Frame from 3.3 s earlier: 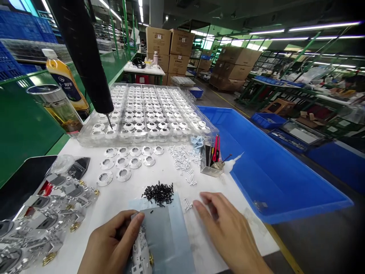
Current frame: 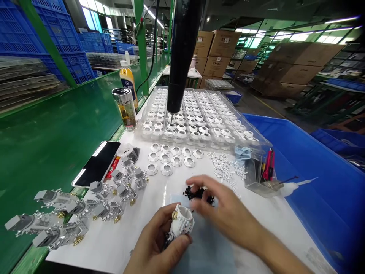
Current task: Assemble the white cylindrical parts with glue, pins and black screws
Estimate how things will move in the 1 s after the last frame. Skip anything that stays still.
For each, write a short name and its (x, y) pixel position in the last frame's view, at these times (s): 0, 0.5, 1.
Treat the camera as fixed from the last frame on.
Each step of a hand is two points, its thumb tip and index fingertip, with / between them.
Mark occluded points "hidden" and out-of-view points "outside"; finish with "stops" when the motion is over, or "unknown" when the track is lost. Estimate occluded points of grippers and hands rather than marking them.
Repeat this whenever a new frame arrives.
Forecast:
white cylindrical housing with brass fitting: (180, 224) (178, 228) (180, 237)
white ring cap: (189, 162) (199, 174) (235, 226)
left hand: (189, 234)/(184, 206) (190, 235)/(184, 212) (188, 244)/(183, 227)
right hand: (187, 196)/(187, 182) (199, 178)/(200, 175) (226, 220)/(225, 230)

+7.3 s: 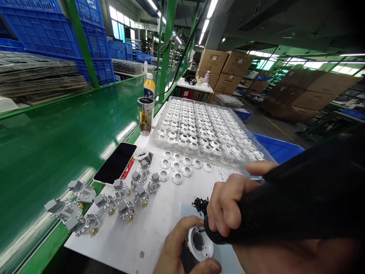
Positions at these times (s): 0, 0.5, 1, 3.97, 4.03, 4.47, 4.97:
white cylindrical housing with brass fitting: (195, 247) (195, 246) (180, 235) (198, 245) stops
white ring cap: (200, 243) (200, 241) (183, 227) (206, 243) stops
black electric screwdriver: (294, 199) (292, 207) (309, 167) hidden hidden (337, 223) (328, 220)
left hand: (220, 269)/(202, 224) (220, 265)/(204, 223) (199, 240)/(184, 204) (213, 261)/(202, 226) (212, 261)/(201, 226) (212, 258)/(201, 225) (212, 258)/(201, 224)
right hand: (335, 207)/(250, 170) (339, 200)/(240, 167) (296, 193)/(260, 160) unknown

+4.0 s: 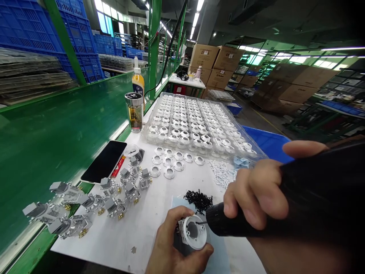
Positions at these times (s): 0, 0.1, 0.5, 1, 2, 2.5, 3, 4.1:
white cylindrical housing with brass fitting: (188, 234) (187, 234) (187, 234) (187, 233) (184, 233) (184, 234) (185, 235) (180, 232)
white ring cap: (195, 232) (195, 232) (195, 231) (194, 231) (189, 228) (190, 229) (190, 230) (185, 226)
black electric screwdriver: hidden hidden (299, 199) (294, 197) (280, 192) (277, 190) (271, 178) hidden
left hand: (201, 248)/(191, 216) (201, 248)/(191, 216) (201, 245)/(190, 216) (200, 245)/(190, 215) (198, 243)/(190, 210) (200, 245)/(192, 212) (201, 244)/(194, 210) (198, 240)/(187, 207)

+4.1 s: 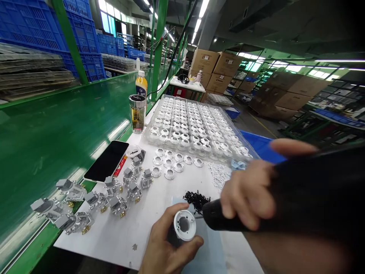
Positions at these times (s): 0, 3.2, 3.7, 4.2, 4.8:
white cylindrical housing with brass fitting: (180, 230) (194, 236) (194, 235) (182, 226) (193, 219)
white ring cap: (185, 225) (196, 233) (197, 233) (184, 221) (200, 218)
left hand: (197, 237)/(186, 207) (212, 233)/(204, 223) (210, 233)/(204, 224) (197, 223)/(191, 218) (195, 216)/(199, 214)

